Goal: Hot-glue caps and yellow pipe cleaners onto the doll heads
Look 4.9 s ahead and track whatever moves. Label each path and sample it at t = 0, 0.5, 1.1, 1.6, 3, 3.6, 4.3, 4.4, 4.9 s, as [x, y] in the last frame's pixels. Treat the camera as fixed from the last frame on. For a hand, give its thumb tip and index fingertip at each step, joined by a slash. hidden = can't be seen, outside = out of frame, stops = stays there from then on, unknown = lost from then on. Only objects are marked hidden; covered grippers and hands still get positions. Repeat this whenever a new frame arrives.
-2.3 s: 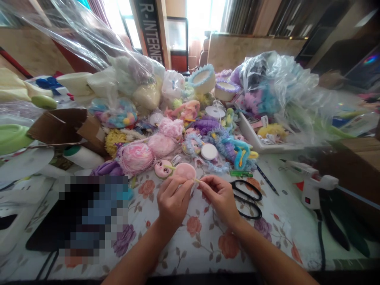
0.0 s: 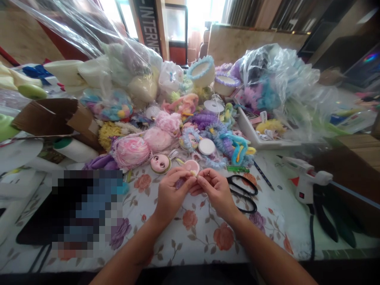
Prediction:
pink doll head with yellow pipe cleaner: [191, 169] [186, 169] [186, 172] [186, 175] [184, 174] stops
left hand: [193, 177]/[194, 177] [190, 181]/[197, 176] [192, 180]/[195, 179] [193, 180]/[196, 182] [189, 186]/[195, 183] [189, 184]/[195, 184] stops
right hand: [197, 176]/[199, 180] [198, 178]/[198, 184] [198, 182]/[192, 183] [201, 188]/[192, 183] [194, 181]/[195, 189] [196, 188]/[195, 195] [199, 186]/[193, 186] [198, 184]/[194, 188] [192, 182]/[194, 191]

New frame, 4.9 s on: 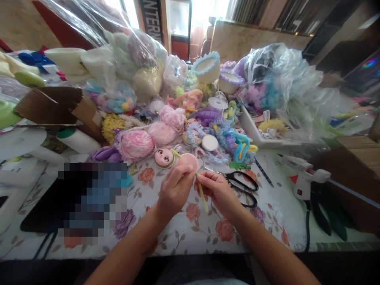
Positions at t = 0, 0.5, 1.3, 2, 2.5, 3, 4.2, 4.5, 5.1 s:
pink doll head with yellow pipe cleaner: [188, 165] [187, 166] [188, 164] [193, 165] [192, 164] [192, 164] [184, 179] [185, 181] [184, 187]
black-handled scissors: [237, 185] [237, 185] [237, 185] [237, 185] [237, 185] [237, 185] [231, 187] [237, 194] [228, 197]
left hand: [193, 175]/[199, 173] [193, 174]/[197, 176] [192, 174]/[197, 172] [195, 174]/[199, 175] [195, 172]/[200, 171] [195, 172]/[198, 171] [185, 166]/[186, 164] [187, 167]/[188, 165] [191, 175]/[192, 170]
right hand: [198, 175]/[198, 184] [206, 178]/[203, 185] [196, 178]/[195, 187] [201, 177]/[200, 183] [204, 178]/[204, 183] [206, 178]/[205, 182] [233, 193]/[237, 185] [235, 195]/[240, 195] [227, 211]/[233, 211]

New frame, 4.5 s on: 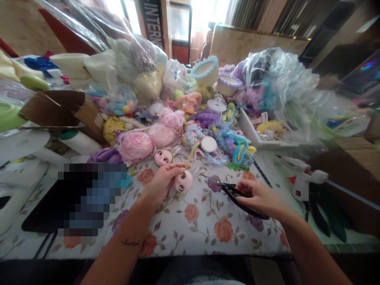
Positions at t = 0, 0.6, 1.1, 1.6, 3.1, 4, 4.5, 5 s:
pink doll head with yellow pipe cleaner: [183, 181] [183, 188] [183, 188] [184, 189] [183, 190] [175, 181] [171, 173] [170, 168]
black-handled scissors: [235, 194] [225, 197] [226, 196] [226, 197] [227, 196] [214, 179] [232, 183] [234, 177]
left hand: [185, 168]/[186, 166] [189, 175]/[190, 171] [190, 175]/[191, 172] [191, 177]/[193, 174] [189, 177]/[192, 172] [179, 170]/[182, 164] [168, 161]/[170, 154] [167, 157]/[170, 148]
right hand: [233, 196]/[239, 195] [225, 211]/[231, 211] [224, 210]/[230, 211] [220, 208]/[230, 211] [219, 204]/[232, 210] [204, 184]/[217, 190] [232, 186]/[240, 190] [235, 179]/[232, 173]

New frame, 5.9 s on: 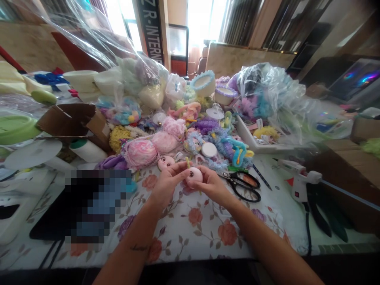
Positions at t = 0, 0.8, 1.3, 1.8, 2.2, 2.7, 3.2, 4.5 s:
pink doll head with yellow pipe cleaner: [194, 177] [202, 174] [220, 134] [210, 125] [205, 125] [200, 129] [201, 127] [197, 134]
left hand: [192, 170]/[191, 164] [197, 159]/[198, 162] [209, 163]/[211, 159] [255, 182]/[257, 166] [278, 223]/[276, 196] [321, 271]/[309, 243] [281, 205]/[264, 199] [313, 258]/[296, 237]
right hand: [189, 183]/[189, 174] [199, 180]/[198, 173] [219, 130]/[218, 133] [210, 116]/[209, 122] [207, 121]/[206, 119] [202, 126]/[199, 122] [207, 119]/[199, 121] [200, 128]/[198, 126]

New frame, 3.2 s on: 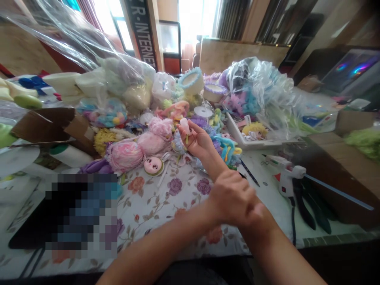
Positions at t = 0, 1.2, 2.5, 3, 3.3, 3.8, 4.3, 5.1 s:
pink doll head with yellow pipe cleaner: [185, 127] [181, 133] [189, 180] [194, 171] [200, 165] [199, 168] [200, 166] [201, 166]
left hand: [260, 202]/[246, 196] [290, 253]/[277, 232] [185, 163]/[186, 167] [182, 161]/[183, 158] [197, 176]/[196, 178] [196, 174]/[195, 182] [197, 177]/[198, 183] [197, 176]/[199, 182]
right hand: [190, 118]/[182, 121] [184, 128]/[180, 126] [185, 183]/[182, 180] [193, 172]/[190, 169] [200, 166]/[201, 161] [195, 172]/[202, 167] [199, 169]/[203, 165] [200, 169]/[204, 163]

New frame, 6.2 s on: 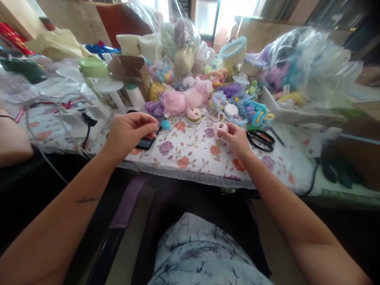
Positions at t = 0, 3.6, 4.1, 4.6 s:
right hand: [218, 131]/[219, 126] [203, 168]/[193, 163] [204, 167]/[193, 158] [225, 143]/[218, 141]

